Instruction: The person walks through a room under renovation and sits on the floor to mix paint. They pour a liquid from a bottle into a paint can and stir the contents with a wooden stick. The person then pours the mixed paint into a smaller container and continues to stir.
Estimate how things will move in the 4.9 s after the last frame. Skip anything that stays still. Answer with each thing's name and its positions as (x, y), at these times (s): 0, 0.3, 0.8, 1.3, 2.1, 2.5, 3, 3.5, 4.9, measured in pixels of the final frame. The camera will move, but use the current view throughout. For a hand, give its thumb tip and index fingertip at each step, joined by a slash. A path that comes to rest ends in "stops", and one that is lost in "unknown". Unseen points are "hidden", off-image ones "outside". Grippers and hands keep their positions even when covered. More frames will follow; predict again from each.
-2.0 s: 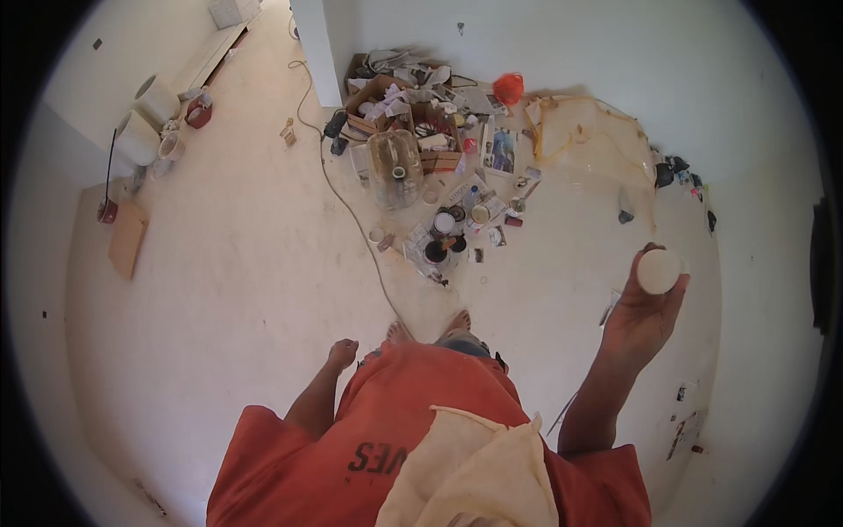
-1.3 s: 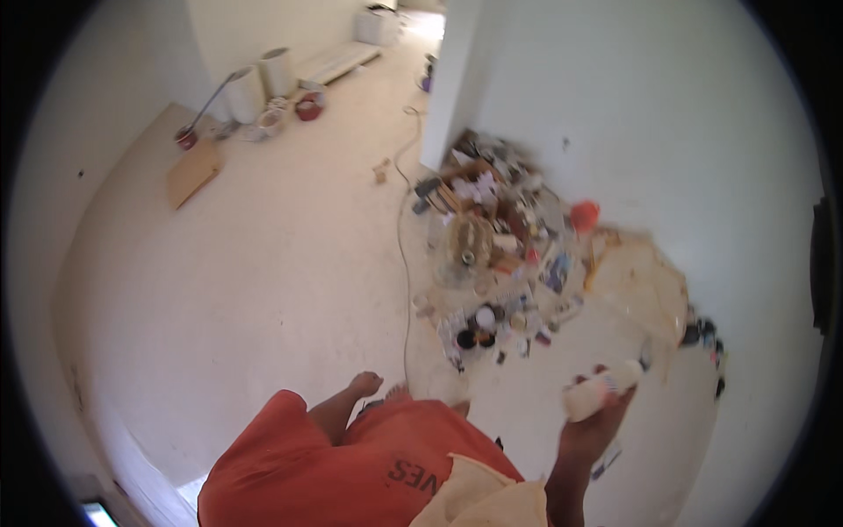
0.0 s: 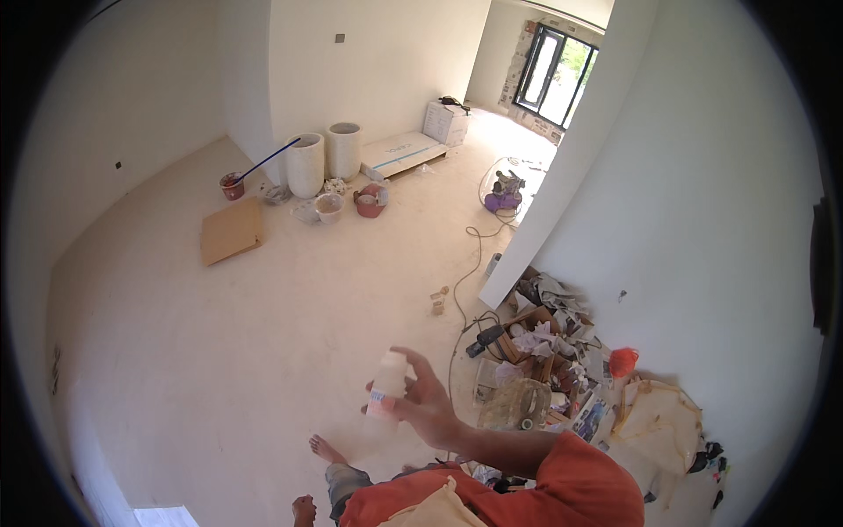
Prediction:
small translucent plastic bottle: (386, 394) (309, 316) (240, 256) (233, 190) (215, 189) (254, 176) (254, 185) (243, 190) (229, 176)
left hand: (309, 495)/(313, 499) (284, 481)/(287, 485) (228, 376)/(232, 382) (209, 376)/(209, 382) (200, 291)/(200, 298) (210, 299)/(210, 307) stops
right hand: (390, 388)/(400, 342) (308, 307)/(328, 285) (241, 247)/(256, 236) (229, 186)/(254, 173) (233, 166)/(260, 163) (242, 173)/(267, 175) (249, 177)/(275, 181) (239, 179)/(264, 187) (219, 172)/(244, 174)

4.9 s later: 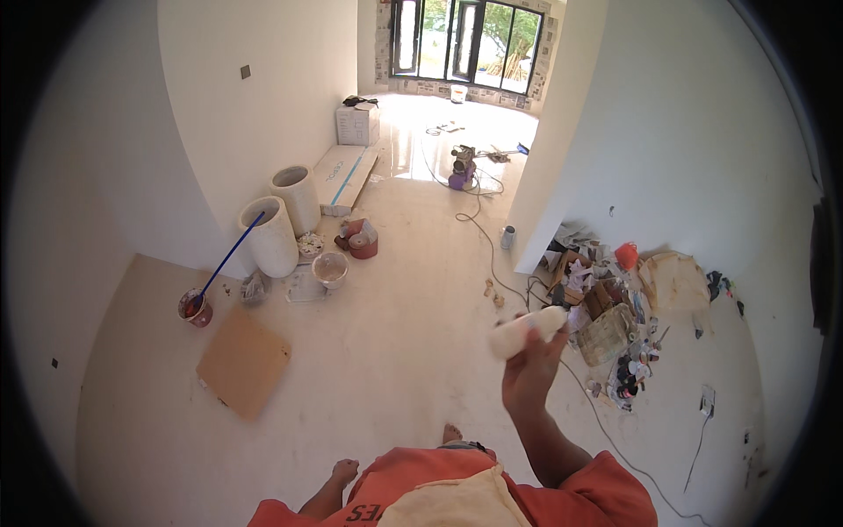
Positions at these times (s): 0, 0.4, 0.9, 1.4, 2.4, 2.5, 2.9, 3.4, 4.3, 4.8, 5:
small translucent plastic bottle: (527, 331) (491, 362) (491, 388) (469, 404) (475, 387) (493, 344) (496, 355) (541, 331) (604, 440) (694, 478) (686, 493)
left hand: (358, 464)/(356, 469) (352, 467)/(350, 472) (355, 469)/(354, 473) (360, 466)/(359, 470) (359, 468)/(359, 473) (353, 471)/(354, 477) (356, 472)/(355, 476) (358, 470)/(358, 475) (390, 458)/(388, 460) (519, 467)/(510, 466) (521, 457)/(511, 456)
right hand: (518, 338)/(531, 313) (498, 360)/(510, 325) (524, 363)/(525, 329) (523, 354)/(526, 319) (488, 377)/(485, 355) (523, 321)/(528, 295) (480, 373)/(484, 345) (511, 354)/(515, 328) (639, 422)/(648, 401) (704, 476)/(701, 471) (699, 492)/(696, 490)

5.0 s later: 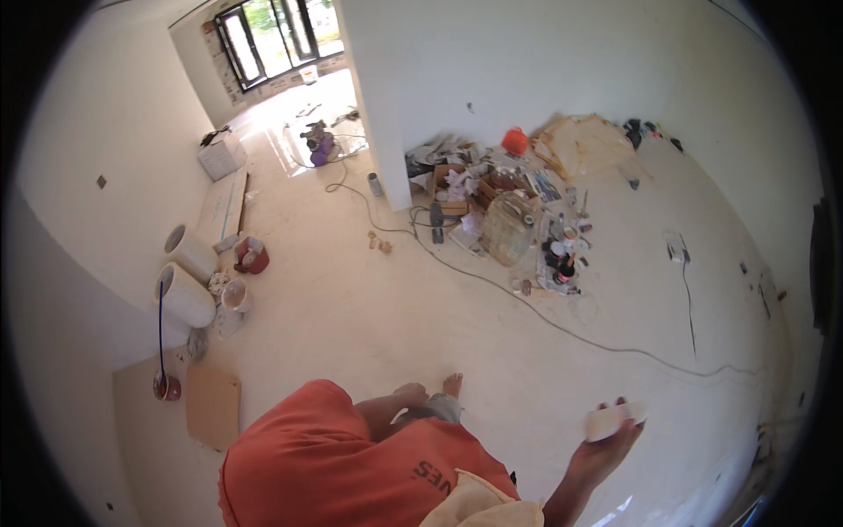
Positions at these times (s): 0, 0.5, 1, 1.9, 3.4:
small translucent plastic bottle: (613, 420) (660, 404) (687, 404) (705, 382) (684, 369)
left hand: (428, 397)/(422, 398) (486, 360)/(477, 361) (553, 333)/(545, 334) (534, 342)/(526, 340) (535, 344)/(525, 342)
right hand: (630, 420)/(639, 408) (674, 404)/(687, 402) (695, 399)/(704, 415) (713, 376)/(721, 390) (696, 367)/(710, 378)

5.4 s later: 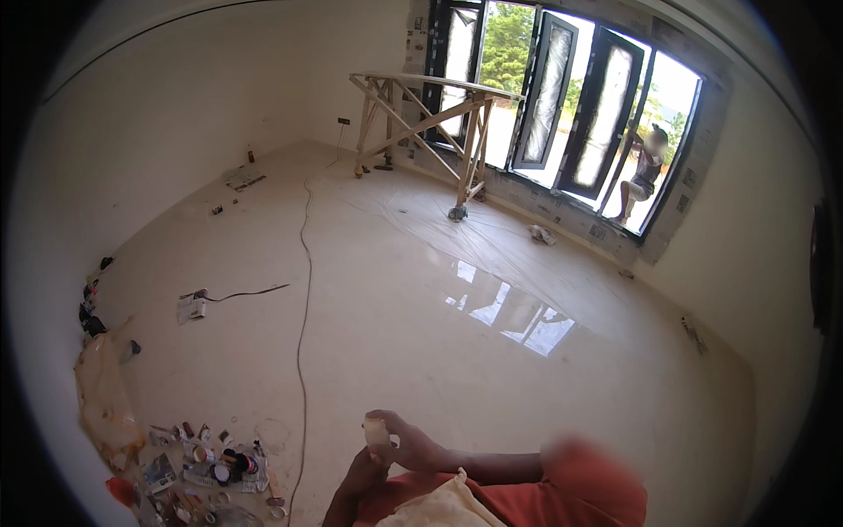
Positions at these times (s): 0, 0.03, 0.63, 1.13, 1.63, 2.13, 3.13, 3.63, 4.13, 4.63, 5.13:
small translucent plastic bottle: (378, 441) (379, 442) (410, 351) (354, 318) (277, 321) (203, 337) (204, 412) (208, 418) stops
flat rectangular scraper with dark stains: (224, 436) (224, 436) (224, 436) (224, 436) (224, 436) (224, 436) (224, 436) (224, 436) (238, 430) (255, 434) (256, 433)
left hand: (382, 451)/(391, 446) (381, 450)/(392, 447) (359, 461)/(358, 457) (367, 501)/(366, 502) (306, 451)/(309, 462) (271, 444)/(283, 457) (249, 406)/(255, 407) (266, 454)/(272, 454) (267, 454)/(271, 461) (260, 440)/(263, 446) (264, 439)/(267, 445)
right hand: (374, 448)/(370, 416) (376, 447)/(372, 415) (407, 360)/(413, 339) (359, 322)/(363, 309) (274, 299)/(279, 291) (198, 330)/(203, 321) (207, 414)/(200, 417) (220, 423)/(211, 428) (240, 427)/(239, 431) (254, 432)/(258, 439) (255, 433)/(259, 441)

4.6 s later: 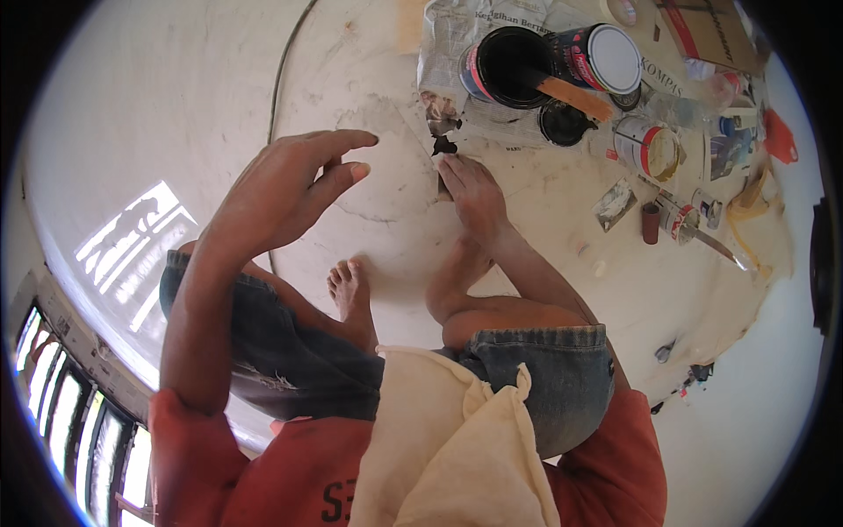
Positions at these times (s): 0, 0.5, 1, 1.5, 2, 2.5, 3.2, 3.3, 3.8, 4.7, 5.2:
flat rectangular scraper with dark stains: (447, 183) (443, 189) (439, 171) (433, 166) (433, 144) (423, 165) (435, 148) (429, 223) (424, 225) (393, 232) (404, 258)
left hand: (355, 170)/(366, 139) (325, 177)/(335, 142) (331, 183)/(344, 145) (333, 178)/(341, 141) (330, 180)/(338, 141) (327, 175)/(335, 137) (292, 156)/(301, 122) (286, 153)/(296, 119) (278, 158)/(284, 121) (247, 149)/(252, 117) (161, 44)/(198, 43)
right hand: (455, 192)/(444, 167) (451, 187)/(442, 160) (449, 186)/(438, 158) (445, 176)/(434, 148) (448, 158)/(433, 130) (434, 157)/(418, 132) (446, 165)/(429, 139) (441, 210)/(421, 188) (438, 220)/(414, 200) (415, 246)/(392, 231) (414, 253)/(392, 234)

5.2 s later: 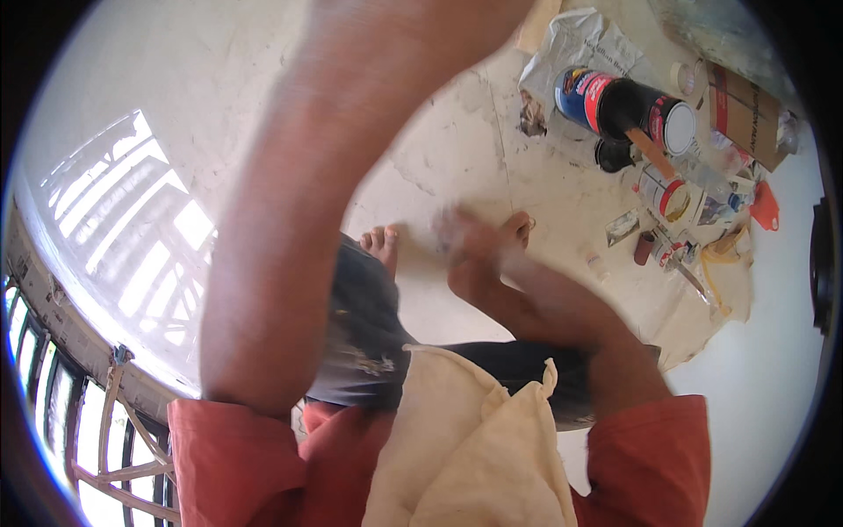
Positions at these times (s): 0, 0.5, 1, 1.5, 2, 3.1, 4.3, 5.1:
flat rectangular scraper with dark stains: (445, 235) (403, 170) (398, 114) (384, 191) (462, 106) (468, 182) (499, 127) (504, 97)
left hand: outside (679, 21)/outside outside outside/(592, 1) (662, 5)/(608, 6) (699, 92)/(657, 72) (691, 98)/(655, 79) (704, 114)/(669, 97)
right hand: (450, 231)/(435, 208) (409, 171)/(405, 142) (401, 136)/(405, 103) (393, 184)/(390, 155) (445, 122)/(457, 93) (474, 189)/(493, 161) (499, 126)/(512, 103) (501, 110)/(515, 89)

